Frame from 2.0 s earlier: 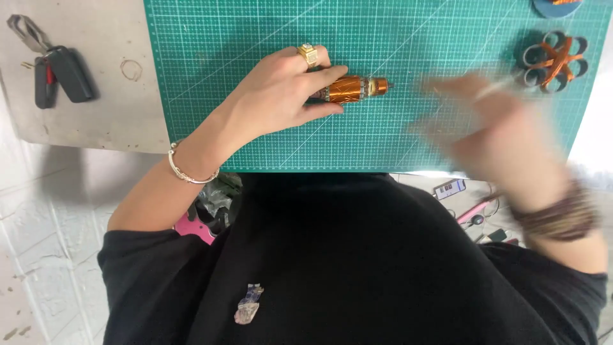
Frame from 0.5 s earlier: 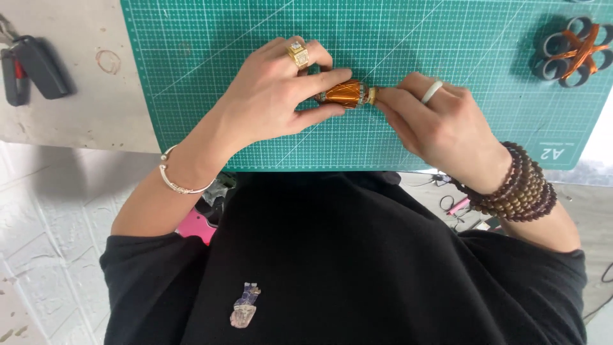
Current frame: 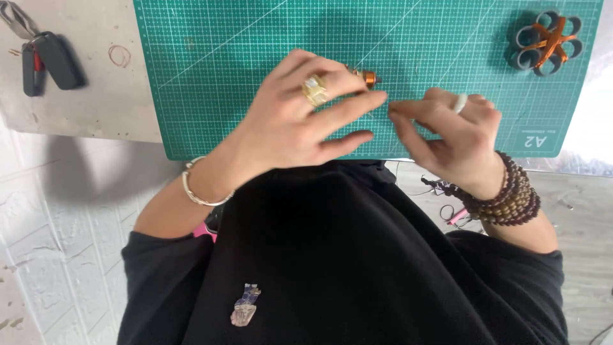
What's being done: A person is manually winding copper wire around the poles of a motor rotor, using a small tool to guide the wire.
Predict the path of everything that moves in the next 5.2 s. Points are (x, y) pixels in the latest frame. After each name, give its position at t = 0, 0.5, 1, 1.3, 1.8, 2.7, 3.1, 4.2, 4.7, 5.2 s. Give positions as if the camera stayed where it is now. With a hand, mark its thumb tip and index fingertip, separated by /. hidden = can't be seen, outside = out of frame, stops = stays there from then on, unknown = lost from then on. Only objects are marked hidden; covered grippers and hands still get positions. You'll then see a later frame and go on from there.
copper-wound motor rotor: (351, 75) (351, 75) (351, 75) (351, 75) (351, 75) (351, 75) (351, 75) (324, 76) (328, 78) (328, 59)
thin copper wire strand: (387, 104) (353, 148) (355, 175) (357, 195) (307, 139) (301, 179) (314, 141) (186, 35) (200, 33) (311, 105)
left hand: (375, 121)/(376, 96) (323, 122)/(318, 132) (384, 164)/(390, 146) (344, 179)/(347, 181) (279, 141)/(286, 145) (262, 134)/(275, 125) (302, 154)/(301, 118) (287, 76)/(289, 77) (286, 80)/(284, 90) (298, 98)/(296, 108)
right hand: (394, 108)/(395, 109) (366, 148)/(366, 146) (456, 144)/(445, 146) (495, 140)/(484, 147) (523, 60)/(522, 75) (403, 107)/(407, 120) (319, 131)/(323, 136) (326, 86)/(330, 57) (330, 94)/(337, 59) (316, 104)/(321, 106)

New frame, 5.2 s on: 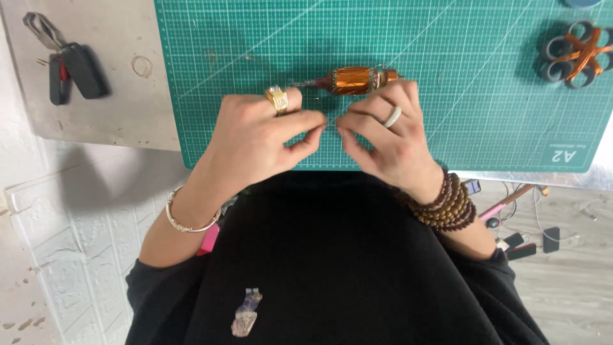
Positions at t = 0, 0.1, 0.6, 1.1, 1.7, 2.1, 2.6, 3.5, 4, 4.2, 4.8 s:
copper-wound motor rotor: (351, 80) (351, 80) (352, 48) (339, 89) (352, 92) stops
thin copper wire strand: (331, 122) (334, 123) (326, 104) (209, 53) (242, 53) (243, 47) (244, 49) (246, 48) (245, 48) hidden hidden
left hand: (319, 115)/(316, 126) (318, 119)/(313, 129) (308, 98)/(309, 103) (298, 87)/(301, 83) (317, 97)/(323, 94) (318, 95)/(313, 107) (318, 95)/(313, 105) (327, 93)/(321, 100) (327, 92)/(324, 96) stops
right hand: (336, 122)/(342, 123) (345, 119)/(348, 127) (363, 57)/(379, 27) (347, 103)/(355, 71) (364, 103)/(364, 74) stops

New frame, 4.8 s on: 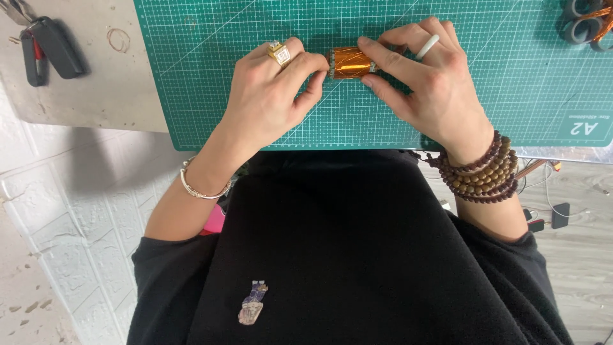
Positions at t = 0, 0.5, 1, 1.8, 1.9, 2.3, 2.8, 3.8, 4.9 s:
copper-wound motor rotor: (350, 62) (350, 62) (348, 62) (349, 63) (348, 63) (343, 57) (352, 21) (343, 59) (354, 54)
thin copper wire strand: hidden hidden hidden hidden hidden (323, 76) (330, 105) hidden hidden
left hand: (321, 63)/(320, 68) (323, 60)/(320, 67) (320, 60)/(314, 66) (320, 60)/(316, 68) (317, 59)/(315, 68) (315, 70)/(311, 79) (306, 93)/(303, 97) (300, 53)/(299, 50) (316, 54)/(305, 65)
right hand: (360, 74)/(362, 42) (360, 75)/(361, 44) (360, 75)/(361, 43) (360, 75)/(361, 43) (360, 75)/(361, 43) (337, 84)/(342, 54) (352, 87)/(360, 91) (348, 73)/(352, 35) (367, 71)/(367, 30)

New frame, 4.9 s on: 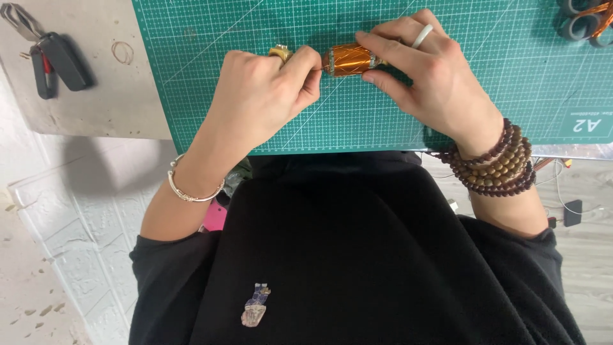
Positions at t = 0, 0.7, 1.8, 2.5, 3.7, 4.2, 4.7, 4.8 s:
left hand: (312, 61)/(302, 72) (317, 59)/(311, 69) (316, 61)/(314, 63) (316, 64)/(315, 71) (316, 58)/(315, 60) (307, 65)/(307, 69) (318, 68)/(318, 68) (318, 68)/(318, 68)
right hand: (363, 75)/(361, 36) (363, 74)/(361, 37) (364, 78)/(361, 35) (363, 78)/(360, 47) outside/(584, 72) unknown

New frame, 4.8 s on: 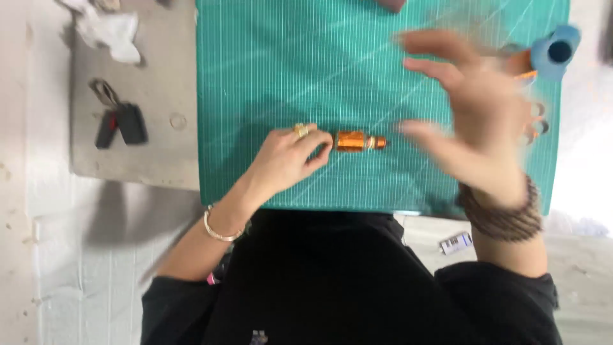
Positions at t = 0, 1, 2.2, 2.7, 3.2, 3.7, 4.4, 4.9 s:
copper-wound motor rotor: (350, 142) (361, 105) (356, 107) (356, 106) (357, 96) (358, 98) stops
thin copper wire strand: hidden hidden hidden hidden (356, 110) (339, 99) (351, 105) (359, 110)
left hand: (329, 144)/(329, 144) (341, 101)/(340, 103) (328, 105)/(328, 111) (326, 103)/(324, 111) (348, 104)/(345, 110) (333, 95)/(333, 95) (338, 106)/(337, 103) (345, 110)/(349, 112)
right hand: (388, 120)/(418, 37) (361, 116)/(363, 96) (358, 119)/(354, 92) (356, 118)/(354, 90) (358, 111)/(362, 108) (367, 102)/(371, 104) (352, 113)/(354, 93) (368, 109)/(366, 116)

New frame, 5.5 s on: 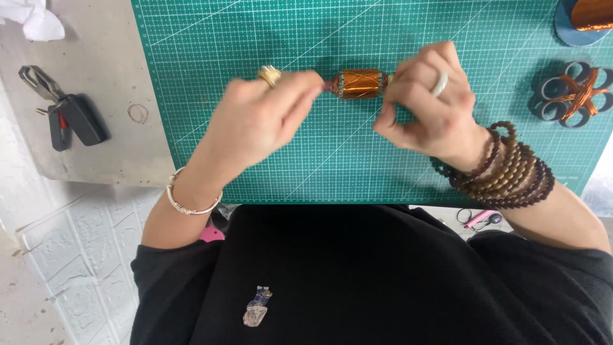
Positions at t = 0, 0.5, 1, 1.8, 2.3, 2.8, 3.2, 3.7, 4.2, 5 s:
left hand: (318, 93)/(319, 96) (312, 79)/(311, 91) (313, 83)/(311, 96) (324, 88)/(321, 94) (331, 84)/(323, 89) (331, 85)/(326, 90) (325, 86)/(320, 90) (324, 87)/(319, 92) (327, 85)/(322, 91) (328, 84)/(323, 87)
right hand: (385, 94)/(387, 104) (349, 99)/(356, 66) (349, 100)/(356, 70) (349, 102)/(355, 73) stops

